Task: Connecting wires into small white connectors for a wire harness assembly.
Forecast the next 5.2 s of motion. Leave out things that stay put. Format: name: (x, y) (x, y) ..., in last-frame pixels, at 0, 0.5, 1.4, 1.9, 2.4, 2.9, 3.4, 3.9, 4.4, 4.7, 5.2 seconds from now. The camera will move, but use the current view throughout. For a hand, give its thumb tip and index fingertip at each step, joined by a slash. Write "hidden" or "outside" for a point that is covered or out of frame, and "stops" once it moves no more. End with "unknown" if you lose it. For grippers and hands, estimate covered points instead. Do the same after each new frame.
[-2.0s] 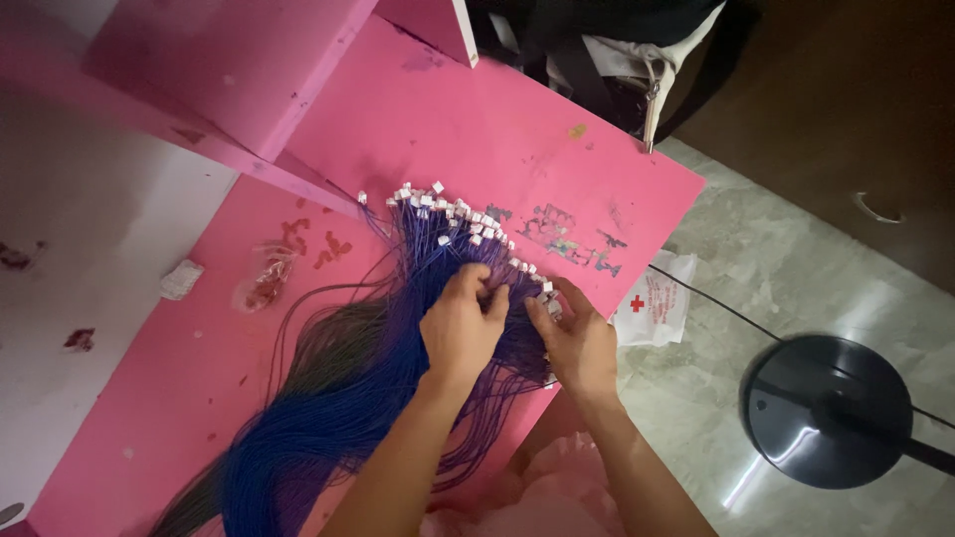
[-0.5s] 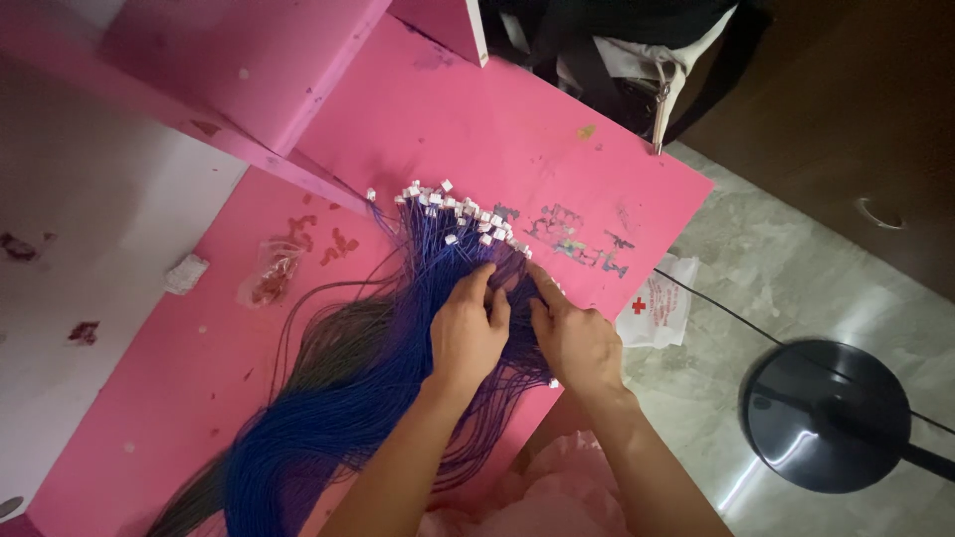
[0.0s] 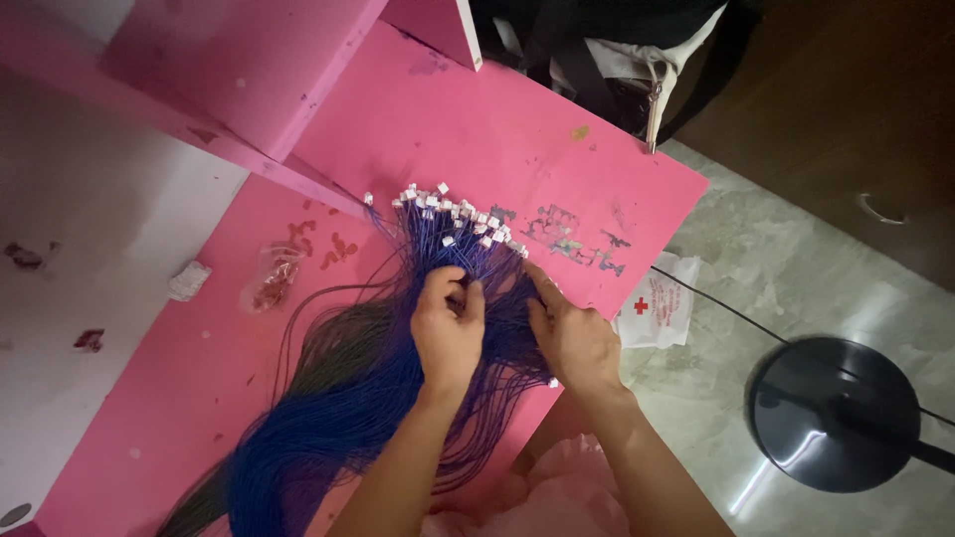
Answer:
bundle of blue and purple wires with white connectors: (409, 349) (409, 351) (410, 356) (404, 355) (407, 352) (427, 349) (429, 347) (415, 352) stops
left hand: (479, 284)/(463, 274) (479, 283)/(465, 275) (494, 309)/(491, 297) (506, 305)/(512, 284) unknown
right hand: (531, 305)/(532, 263) (534, 307)/(534, 265) (534, 309)/(537, 265) (533, 314)/(541, 284) (540, 304)/(543, 259) (541, 307)/(542, 262) (541, 307)/(546, 263) (537, 310)/(540, 265) (534, 309)/(538, 266) (544, 310)/(547, 256) (545, 312)/(531, 266)

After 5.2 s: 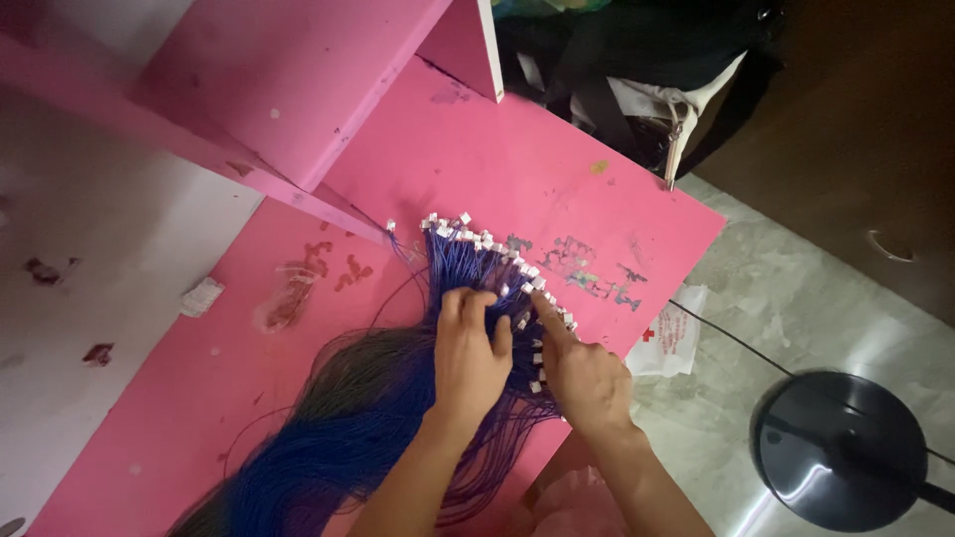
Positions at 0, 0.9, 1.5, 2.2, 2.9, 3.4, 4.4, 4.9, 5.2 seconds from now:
left hand: (503, 317)/(485, 293) (510, 305)/(491, 288) (473, 286)/(473, 290) (477, 288)/(474, 294) (494, 310)/(491, 310) (511, 321)/(504, 313) (490, 304)/(481, 281) (495, 308)/(494, 294) (494, 308)/(478, 280)
right hand: (553, 340)/(539, 294) (547, 340)/(550, 299) (548, 339)/(548, 301) (548, 339)/(549, 300) (547, 339)/(548, 303) (548, 340)/(558, 287) (553, 343)/(557, 306) stops

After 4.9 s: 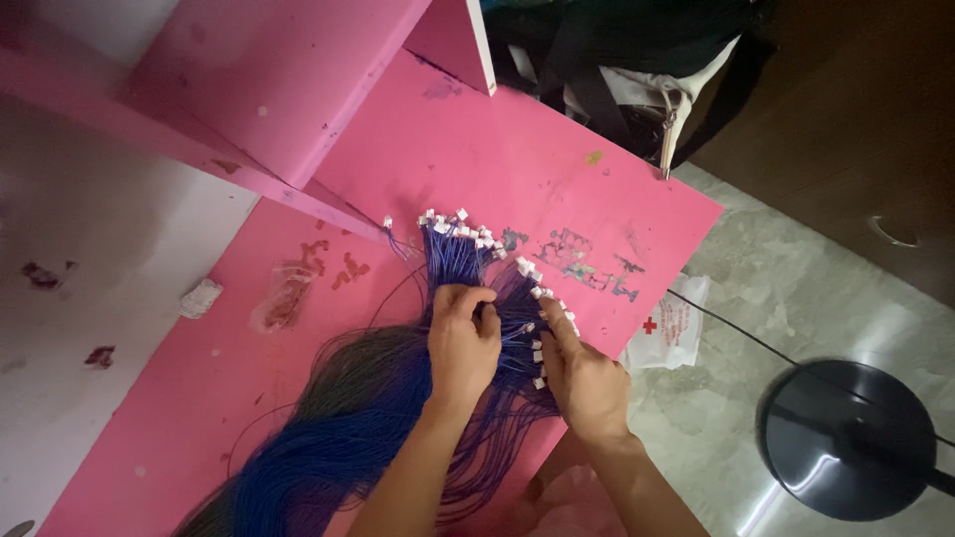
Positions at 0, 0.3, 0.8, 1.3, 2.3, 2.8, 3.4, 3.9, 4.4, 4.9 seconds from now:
left hand: (488, 304)/(486, 291) (486, 305)/(470, 277) (492, 311)/(472, 279) (494, 316)/(490, 300) (502, 330)/(503, 301) (489, 298)/(488, 277) (451, 264)/(441, 263) (439, 265)/(437, 268) (470, 259)/(441, 263) (463, 256)/(462, 245)
right hand: (546, 338)/(548, 299) (547, 339)/(550, 300) (548, 340)/(552, 300) (548, 340)/(552, 304) (525, 337)/(518, 299) (538, 345)/(517, 290) stops

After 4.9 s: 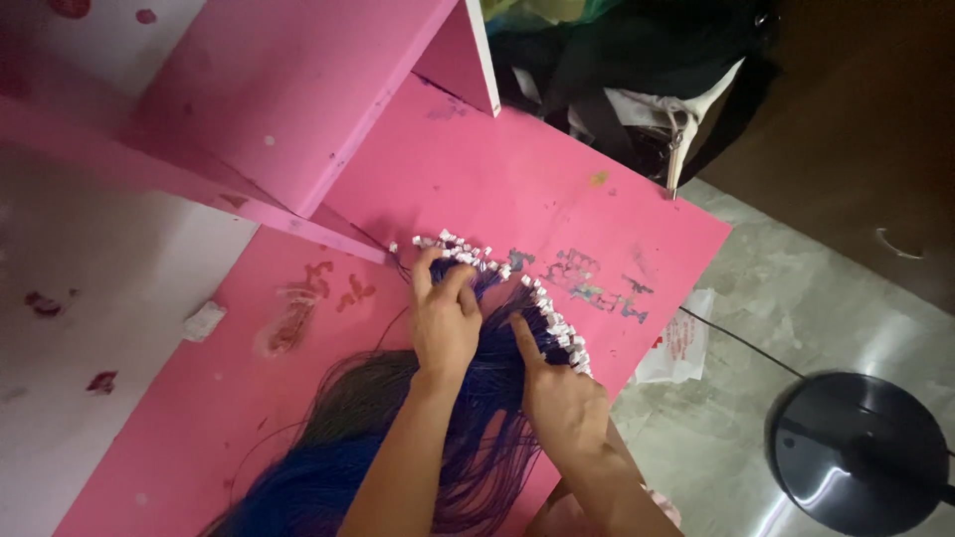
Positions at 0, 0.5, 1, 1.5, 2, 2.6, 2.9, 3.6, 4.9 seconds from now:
bundle of blue and purple wires with white connectors: (436, 400) (436, 403) (406, 427) stops
small white connector: hidden (494, 314) (502, 379) (509, 373) (503, 375) (519, 365) (522, 363) (524, 361) (513, 357)
left hand: (466, 286)/(465, 275) (469, 309)/(464, 308) (491, 387)/(487, 370) (499, 386)/(496, 371) (495, 378)/(491, 371) (514, 381)/(498, 382) (514, 373)/(501, 375) (515, 383)/(509, 375) (510, 367)/(504, 387)
right hand: (542, 374)/(517, 318) (527, 343)/(516, 333) (518, 367)/(510, 380) (523, 371)/(511, 385) (516, 377)/(503, 380) (529, 368)/(518, 372) (533, 365)/(520, 373) (531, 366)/(530, 362) (522, 375)/(513, 363)

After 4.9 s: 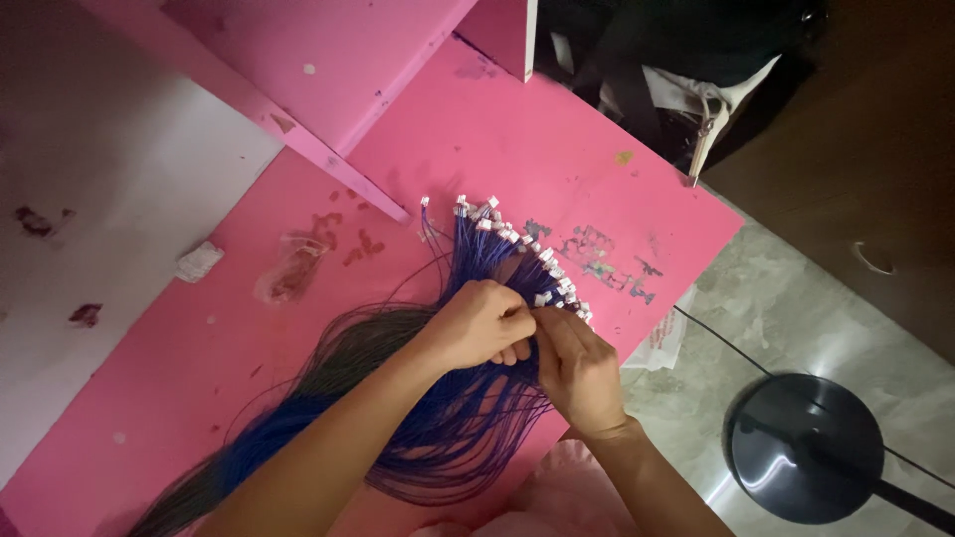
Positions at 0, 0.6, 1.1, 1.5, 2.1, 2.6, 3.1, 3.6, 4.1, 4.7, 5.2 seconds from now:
small white connector: (534, 310) (549, 304) (545, 303) (550, 293) (552, 290) (545, 289) (545, 290) (541, 294) (553, 285) (548, 285) (542, 289)
left hand: (530, 319)/(521, 339) (541, 326)/(542, 291) (515, 309)/(515, 288) (537, 351)/(524, 342) (524, 309)/(525, 304) (529, 290)/(525, 289) (534, 295)/(520, 308) (535, 295)/(522, 311) (452, 265)/(448, 267) (378, 245)/(368, 241) (472, 276)/(475, 261)
right hand: (544, 327)/(538, 314) (556, 307)/(548, 312) (562, 303)/(559, 312) (570, 296)/(565, 301) (573, 287)/(562, 284) (563, 291)/(550, 280) (563, 288)/(551, 278) (555, 291)/(544, 286) (567, 293)/(557, 284) (564, 282)/(555, 278) (558, 283)/(545, 278)

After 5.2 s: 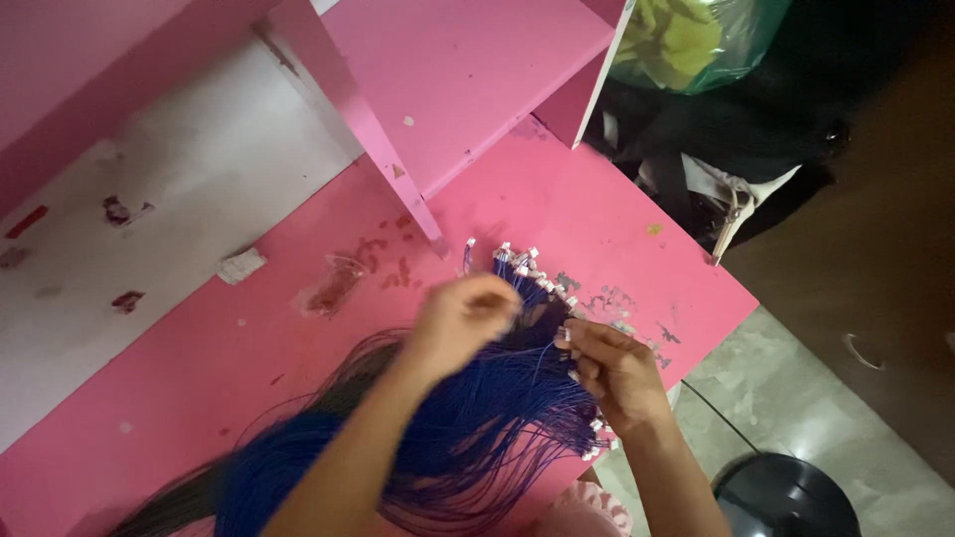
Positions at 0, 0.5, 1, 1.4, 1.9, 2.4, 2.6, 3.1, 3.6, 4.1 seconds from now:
left hand: (503, 314)/(508, 302) (560, 342)/(557, 330) (561, 344)/(563, 331) (565, 347)/(564, 337) (570, 344)/(568, 335) (565, 349)/(567, 333) (563, 348)/(561, 335) (565, 327)/(561, 326) (569, 342)/(568, 328) (566, 349)/(565, 333)
right hand: (581, 332)/(568, 326) (578, 335)/(571, 327) (576, 339)/(573, 334) (578, 346)/(576, 338) (584, 341)/(578, 332) (578, 343)/(567, 338) (583, 340)/(569, 335) (580, 339)/(568, 338) (587, 337)/(573, 334) (587, 337)/(586, 332)

